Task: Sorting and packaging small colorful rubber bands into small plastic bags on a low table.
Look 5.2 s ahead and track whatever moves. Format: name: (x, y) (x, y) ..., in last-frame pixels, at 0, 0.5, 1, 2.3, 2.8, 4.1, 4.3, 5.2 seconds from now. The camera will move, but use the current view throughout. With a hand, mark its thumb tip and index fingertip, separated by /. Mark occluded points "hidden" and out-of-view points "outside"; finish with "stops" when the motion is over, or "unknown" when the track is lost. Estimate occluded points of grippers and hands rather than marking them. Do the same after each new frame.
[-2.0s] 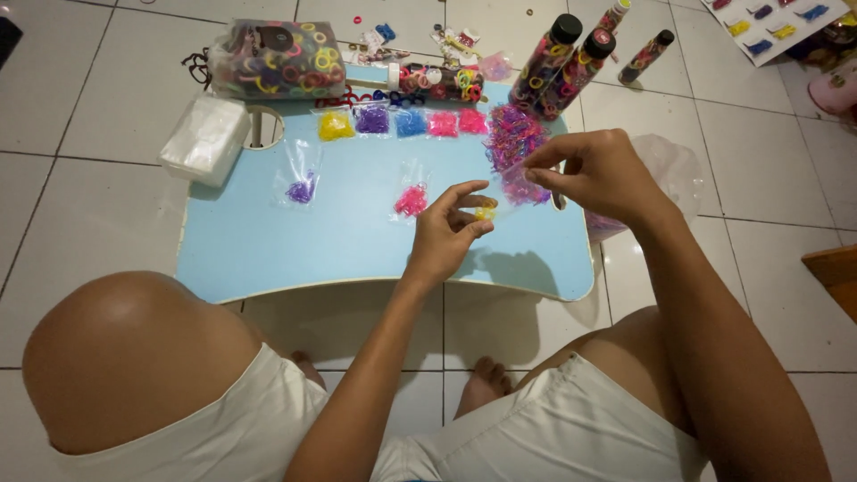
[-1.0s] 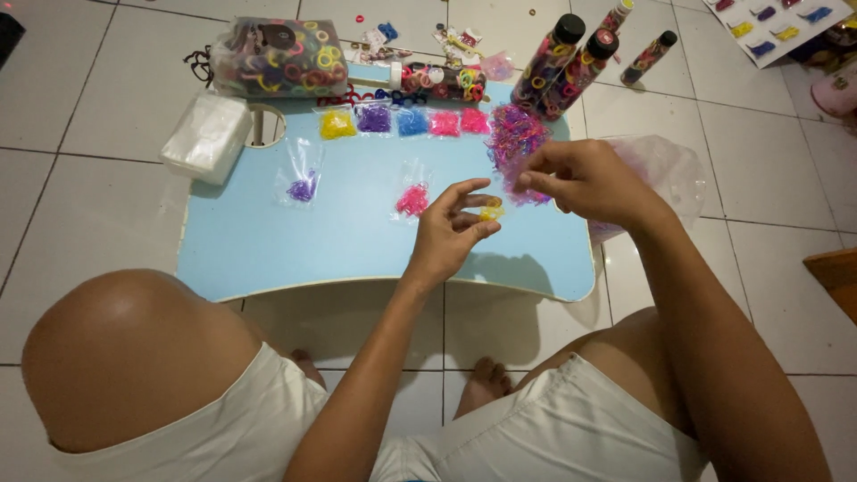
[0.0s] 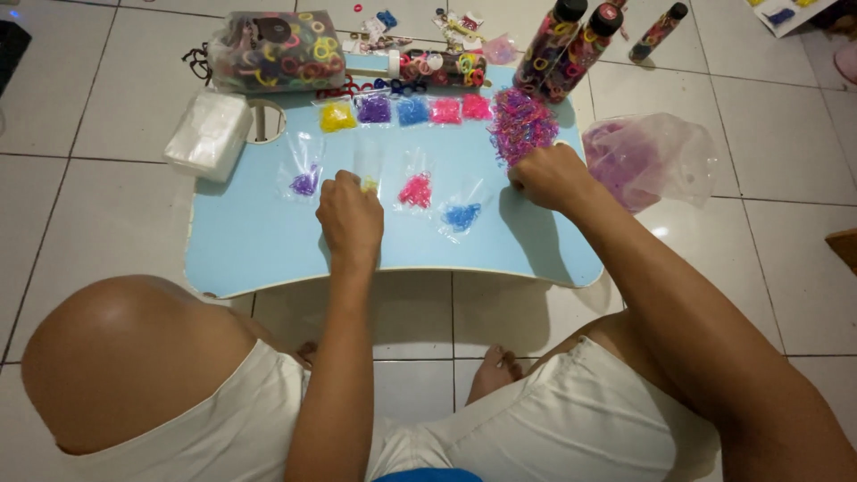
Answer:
small clear bag of blue rubber bands: (462, 216) (462, 216) (463, 206) (495, 209) stops
left hand: (368, 193)/(357, 185) (472, 219)/(449, 189) (458, 218)/(454, 193) (500, 223)/(492, 186) (502, 226)/(494, 189) (506, 222)/(499, 188) stops
right hand: (522, 186)/(528, 177) (522, 181)/(521, 176) (540, 178)/(532, 169) (527, 184)/(521, 177) (528, 190)/(517, 181) (536, 175)/(530, 172) (540, 175)/(529, 173) (533, 177)/(523, 174)

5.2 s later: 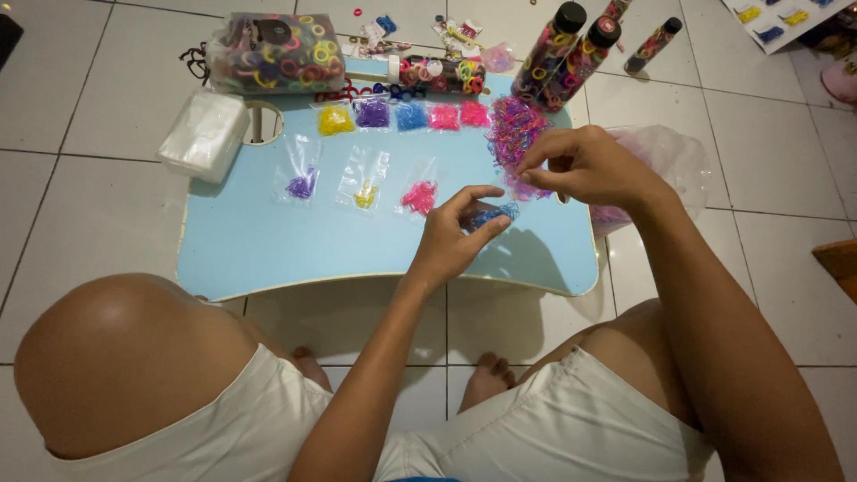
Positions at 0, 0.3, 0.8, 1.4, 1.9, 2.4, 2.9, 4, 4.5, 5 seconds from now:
small clear bag of blue rubber bands: (494, 213) (488, 222) (484, 223) (486, 226) (492, 218) (473, 221) (467, 241) stops
small clear bag of pink rubber bands: (419, 197) (419, 197) (419, 197) (419, 197) (427, 193) (417, 197) (423, 191) (480, 202) (476, 198) (447, 196)
left hand: (506, 224)/(502, 193) (506, 210)/(500, 198) (492, 205)/(491, 209) (489, 196)/(493, 199) (438, 187)/(435, 172) (495, 224)/(493, 207) (429, 201)/(400, 178) (486, 209)/(475, 180) (484, 203)/(469, 173) (462, 191)/(453, 173)
right hand: (530, 181)/(520, 178) (518, 195)/(509, 190) (505, 201)/(498, 199) (517, 196)/(513, 194) (520, 194)/(516, 191) (521, 192)/(516, 190) (506, 193)/(501, 190) (514, 173)/(506, 172) (501, 184)/(492, 184) (511, 147)/(498, 137)

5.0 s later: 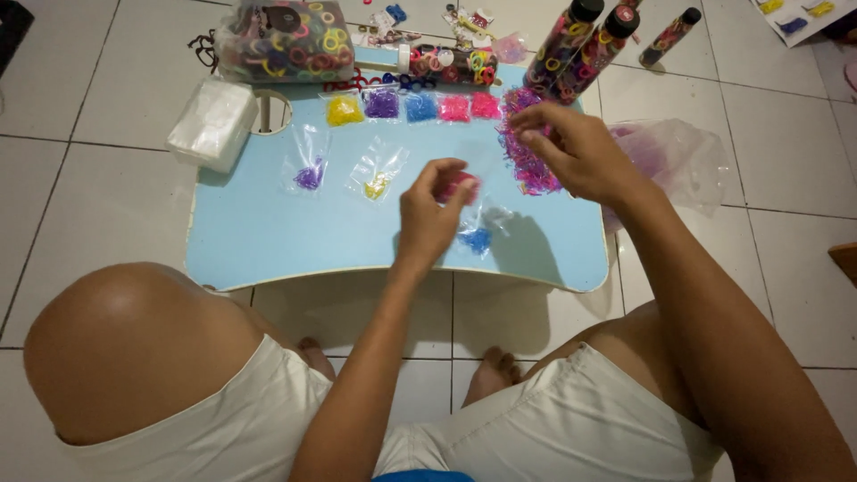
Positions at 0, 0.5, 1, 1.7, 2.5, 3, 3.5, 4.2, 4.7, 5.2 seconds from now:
small clear bag of yellow rubber bands: (376, 185) (376, 185) (376, 185) (376, 185) (376, 185) (376, 185) (383, 182) (392, 180) (408, 176) (447, 175)
small clear bag of pink rubber bands: (458, 187) (433, 197) (421, 197) (441, 192) (456, 198) (438, 192) (436, 191) (433, 201) (433, 201) hidden
left hand: (474, 183)/(465, 165) (431, 192)/(423, 171) (492, 237)/(477, 212) (451, 200)/(434, 174) (466, 202)/(456, 174) (444, 195)/(432, 166) (442, 194)/(425, 166) (406, 185)/(381, 165) (424, 178)/(386, 139) (458, 184)/(441, 157)
right hand: (526, 139)/(512, 128) (533, 190)/(530, 184) (532, 186)/(524, 182) (510, 170)/(505, 166) (490, 177)/(483, 176) (538, 192)/(528, 190) (537, 193)/(530, 188) (524, 182)/(524, 179) (509, 170)/(499, 160) (499, 151)/(491, 141)

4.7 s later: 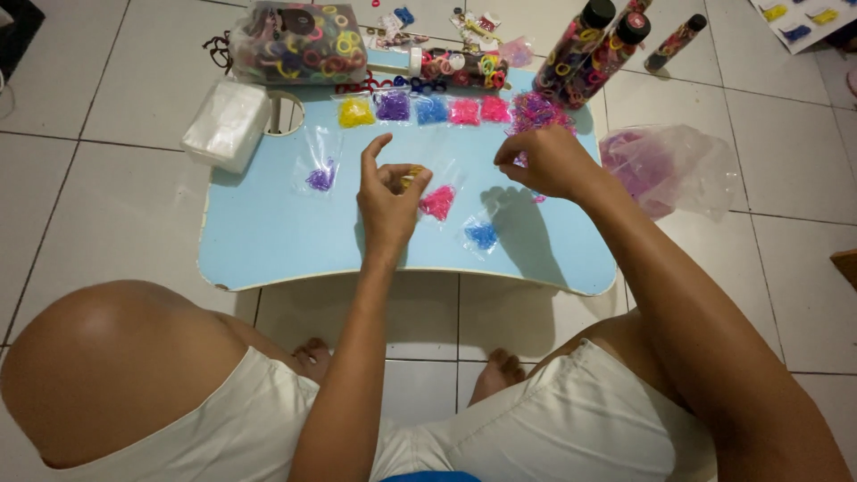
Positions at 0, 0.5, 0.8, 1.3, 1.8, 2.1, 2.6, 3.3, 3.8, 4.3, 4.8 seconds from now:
small clear bag of yellow rubber bands: (412, 175) (451, 175) (452, 177) (453, 176) (453, 178) (456, 187) (465, 206) (463, 207) (464, 210) stops
single yellow rubber band: hidden hidden hidden (500, 146) (501, 148) (501, 155) (496, 162) (503, 165) (508, 168) hidden hidden
left hand: (426, 178)/(388, 139) (460, 184)/(444, 158) (464, 186)/(449, 161) (465, 183)/(449, 158) (467, 187)/(445, 157) (476, 199)/(451, 162) (479, 189)/(473, 177) (477, 194)/(460, 174) (482, 198)/(461, 176) (486, 201)/(460, 187) (490, 205)/(463, 189)
right hand: (510, 170)/(501, 161) (501, 151)/(493, 142) (506, 150)/(500, 140) (511, 154)/(501, 144) (509, 155)/(505, 138) (509, 162)/(501, 149) (508, 163)/(497, 154) (513, 164)/(500, 160) (522, 174)/(501, 158) (526, 179)/(503, 161) (520, 165)/(501, 163)

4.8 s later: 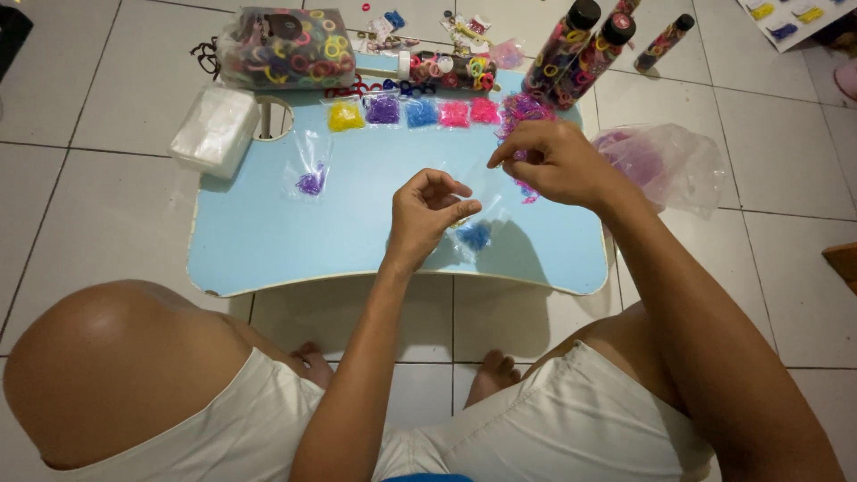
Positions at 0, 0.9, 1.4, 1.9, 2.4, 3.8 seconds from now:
left hand: (483, 208)/(456, 192) (480, 208)/(459, 186) (484, 208)/(461, 184) (484, 211)/(461, 190) (488, 220)/(468, 194) (459, 186)/(454, 176)
right hand: (513, 167)/(494, 166) (509, 157)/(490, 130) (516, 161)/(505, 148) (512, 174)/(496, 168) (518, 180)/(503, 176) (511, 173)/(507, 170)

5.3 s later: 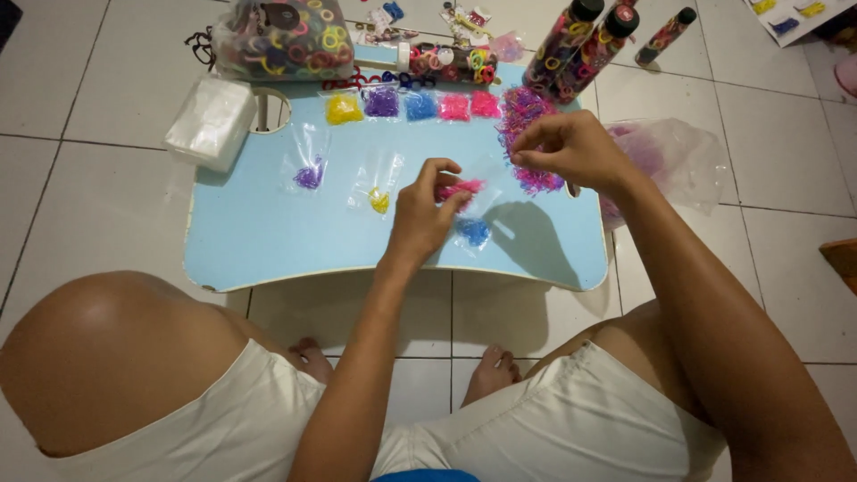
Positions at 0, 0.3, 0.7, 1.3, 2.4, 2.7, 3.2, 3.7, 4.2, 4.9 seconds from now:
small clear bag of pink rubber bands: (459, 190) (474, 195) (479, 199) (482, 201) (480, 203) (448, 182) (425, 190) (442, 192) (459, 194) (477, 199)
left hand: (469, 196)/(457, 171) (483, 204)/(470, 175) (486, 202)/(468, 175) (492, 210)/(477, 178) (493, 217)/(481, 181) (463, 189)/(444, 158) (426, 191)/(417, 169) (447, 194)/(424, 167) (470, 197)/(457, 181) (488, 204)/(474, 173)
right hand: (520, 160)/(513, 150) (520, 165)/(510, 160) (523, 162)/(513, 151) (523, 161)/(507, 157) (523, 163)/(503, 163) (559, 159)/(547, 159) (533, 188)/(532, 182) (530, 176)/(528, 177) (510, 168)/(511, 164) (514, 165)/(503, 164)

